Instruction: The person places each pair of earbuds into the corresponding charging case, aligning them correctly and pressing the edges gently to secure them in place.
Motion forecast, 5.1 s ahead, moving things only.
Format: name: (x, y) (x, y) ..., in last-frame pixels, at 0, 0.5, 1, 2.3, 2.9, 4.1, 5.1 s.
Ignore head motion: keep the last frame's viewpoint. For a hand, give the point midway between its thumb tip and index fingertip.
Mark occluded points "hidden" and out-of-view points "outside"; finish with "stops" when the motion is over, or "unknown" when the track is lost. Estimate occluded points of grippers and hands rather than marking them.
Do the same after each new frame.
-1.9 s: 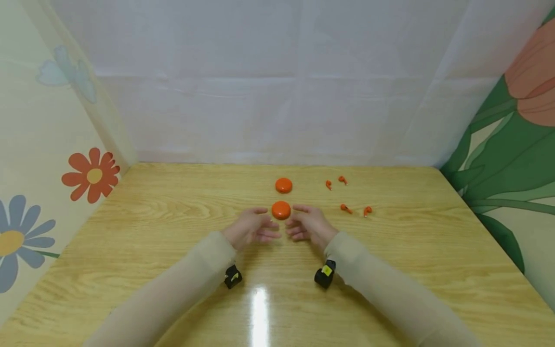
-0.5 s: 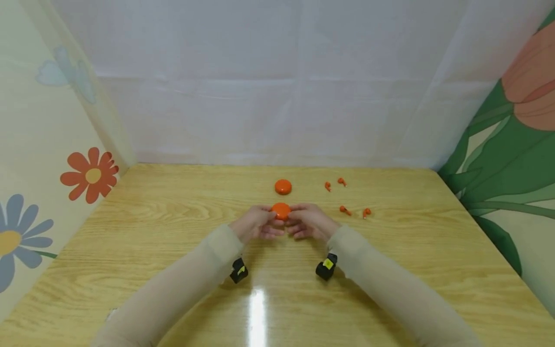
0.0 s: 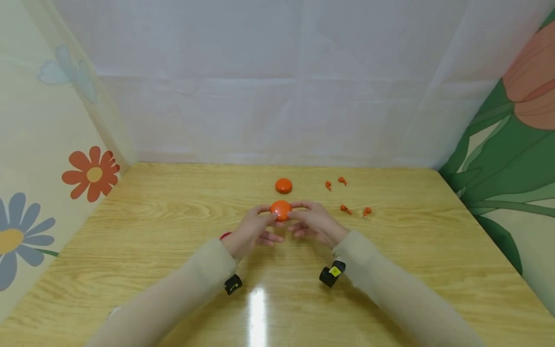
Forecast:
left hand: (280, 213) (286, 217) (288, 219) (289, 224) (285, 223) (280, 223) (279, 224)
right hand: (292, 212) (295, 209) (293, 209) (293, 207) (311, 209) (355, 207) (351, 213)

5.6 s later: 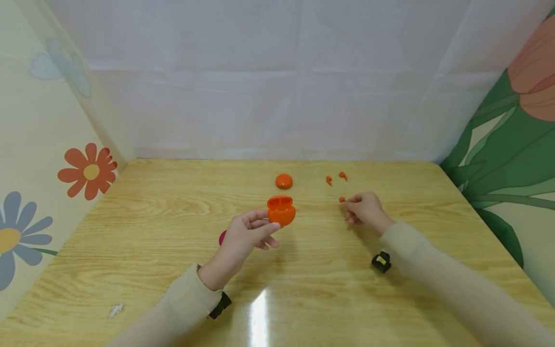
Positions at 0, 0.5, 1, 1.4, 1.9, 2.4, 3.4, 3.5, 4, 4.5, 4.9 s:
orange earbud: (342, 200) (330, 194) (317, 194) (308, 196) (296, 195) (293, 198) (294, 205) (293, 205) (287, 204) stops
right hand: (346, 207) (334, 201) (321, 203) (312, 206) (298, 206) (294, 212) (304, 204) (308, 202) (351, 196) (370, 200) (374, 204)

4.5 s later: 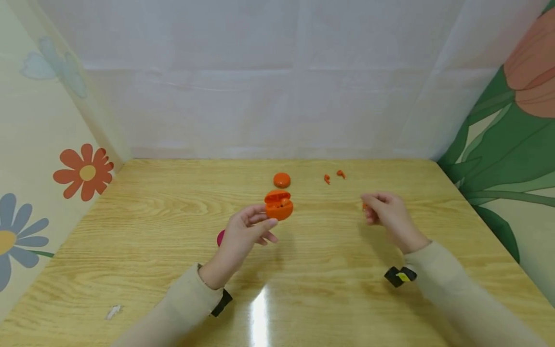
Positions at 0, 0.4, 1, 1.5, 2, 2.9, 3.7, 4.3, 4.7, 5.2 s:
orange earbud: (365, 205) (365, 205) (366, 202) (364, 202) (360, 197) (343, 189) (328, 190) (300, 195) (289, 198) (283, 201)
left hand: (278, 216) (279, 218) (279, 218) (278, 219) (279, 220) (279, 219) (279, 220) (281, 223) (284, 224) (284, 226)
right hand: (367, 198) (372, 202) (368, 211) (369, 214) (368, 206) (351, 196) (335, 198) (308, 206) (296, 208) (288, 211)

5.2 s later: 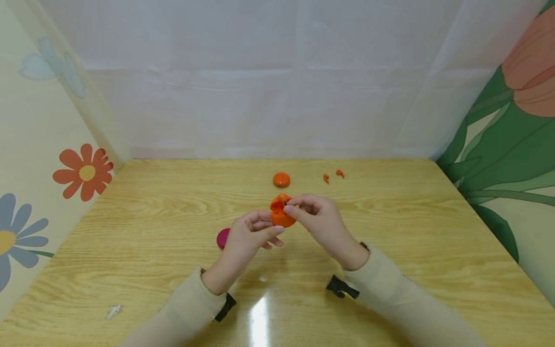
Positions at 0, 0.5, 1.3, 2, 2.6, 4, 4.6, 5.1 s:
round orange charging case: (282, 213) (280, 214) (277, 215) (277, 213) (279, 211) (249, 203) (239, 198) (234, 197)
orange earbud: (284, 200) (277, 206) (275, 208) (274, 207) (273, 207) hidden hidden hidden
left hand: (284, 226) (283, 225) (282, 225) (281, 225) (279, 223) (246, 206) (236, 202) (230, 200)
right hand: (289, 210) (285, 216) (287, 215) (281, 209) (292, 205) (257, 202) (248, 200) (242, 201)

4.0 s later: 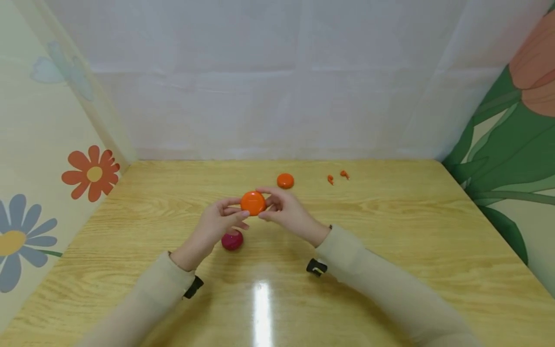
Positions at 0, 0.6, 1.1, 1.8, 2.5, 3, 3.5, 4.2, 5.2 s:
round orange charging case: (253, 203) (243, 199) (238, 198) (234, 202) (235, 205) (233, 209) stops
left hand: (251, 207) (241, 202) (235, 201) (233, 206) (234, 212) (232, 218) (233, 219) (228, 214) (236, 190)
right hand: (261, 203) (252, 201) (247, 202) (243, 206) (244, 207) (242, 212) (245, 213) (248, 216) (277, 197)

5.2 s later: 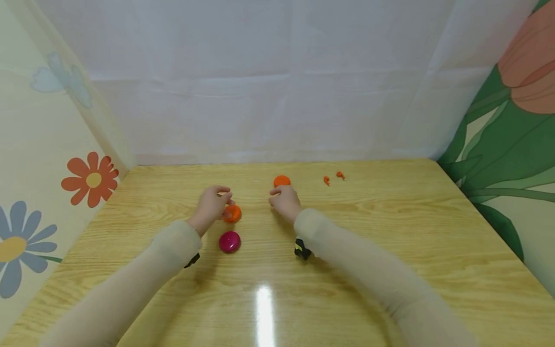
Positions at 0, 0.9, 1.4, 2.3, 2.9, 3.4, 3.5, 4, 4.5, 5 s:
round orange charging case: (282, 181) (282, 181) (282, 181) (281, 182) (282, 182) (284, 181) (284, 183) (284, 188) (286, 190) (289, 192)
left hand: (233, 192) (265, 187) (274, 186) (280, 188) (281, 188) (284, 187) (285, 188) (287, 193) (290, 196) (293, 200)
right hand: (274, 198) (294, 189) (297, 187) (294, 186) (292, 184) (294, 182) (294, 183) (295, 189) (298, 190) (299, 190)

